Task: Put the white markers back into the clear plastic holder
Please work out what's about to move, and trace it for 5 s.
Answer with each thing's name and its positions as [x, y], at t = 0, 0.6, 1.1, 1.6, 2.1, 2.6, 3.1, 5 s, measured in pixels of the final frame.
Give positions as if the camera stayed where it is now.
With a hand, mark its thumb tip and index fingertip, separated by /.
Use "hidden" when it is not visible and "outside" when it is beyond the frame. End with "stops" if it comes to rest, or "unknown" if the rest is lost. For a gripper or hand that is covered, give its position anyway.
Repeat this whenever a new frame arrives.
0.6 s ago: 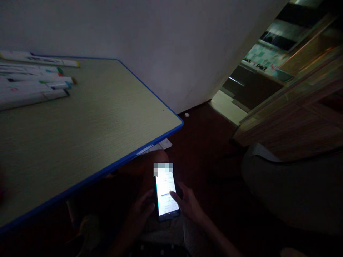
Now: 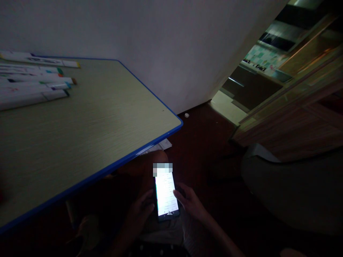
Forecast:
right hand: [174, 191]/[170, 187] [172, 189]/[171, 187] [170, 197]/[170, 184] [175, 185]/[172, 190] [171, 202]/[170, 184] [173, 207]/[170, 184] [172, 196]/[170, 182] [171, 192]/[170, 184]

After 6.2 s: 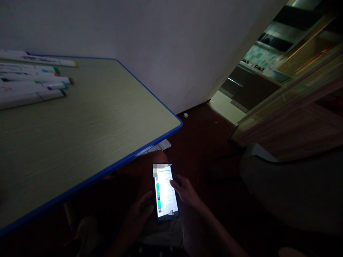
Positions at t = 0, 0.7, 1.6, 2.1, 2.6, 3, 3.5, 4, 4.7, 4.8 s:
right hand: [170, 181]/[170, 184] [169, 194]/[168, 182] [171, 203]/[169, 183] [167, 198]/[168, 173] [167, 220]/[170, 180] [171, 210]/[172, 181] unknown

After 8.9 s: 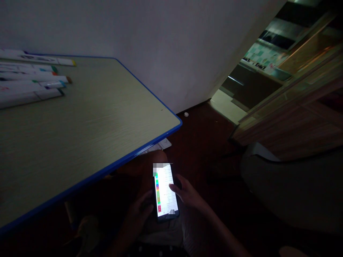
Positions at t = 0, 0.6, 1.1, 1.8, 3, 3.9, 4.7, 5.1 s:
right hand: [170, 185]/[169, 180] [172, 195]/[173, 172] [170, 202]/[172, 175] [169, 196]/[168, 177] [176, 186]/[170, 182] [172, 195]/[169, 180] [171, 184]/[168, 177] [172, 180]/[170, 182]

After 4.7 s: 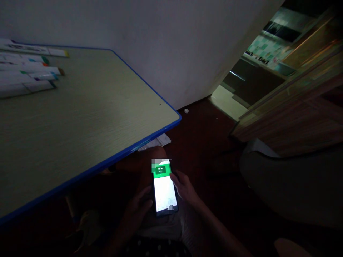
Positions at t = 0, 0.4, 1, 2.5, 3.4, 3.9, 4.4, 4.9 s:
black smartphone: [165, 187] [165, 187] [165, 188] [164, 188] [165, 195] [166, 201] stops
left hand: [153, 199]/[154, 187] [152, 200]/[153, 187] [153, 199]/[154, 188] [153, 199]/[154, 187] [153, 204]/[154, 193] [154, 211]/[156, 199] [154, 210]/[155, 197] [153, 209]/[153, 197]
right hand: [170, 180]/[167, 173] [171, 176]/[169, 178] [172, 178]/[170, 176] [167, 208]/[169, 171] [173, 190]/[170, 178] [175, 195]/[171, 182] [173, 185]/[172, 190] [169, 200]/[170, 186]

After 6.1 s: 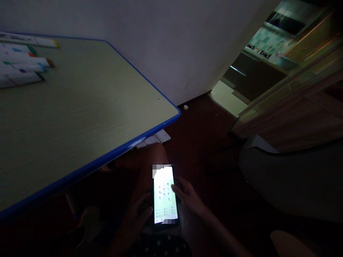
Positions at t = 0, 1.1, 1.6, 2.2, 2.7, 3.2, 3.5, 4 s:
black smartphone: [165, 196] [165, 188] stops
right hand: [172, 186]/[168, 181] [170, 185]/[167, 172] [170, 207]/[167, 173] [169, 194]/[168, 175] [168, 183]/[169, 177] [170, 177]/[169, 183] [167, 180]/[167, 180] [168, 177]/[168, 183]

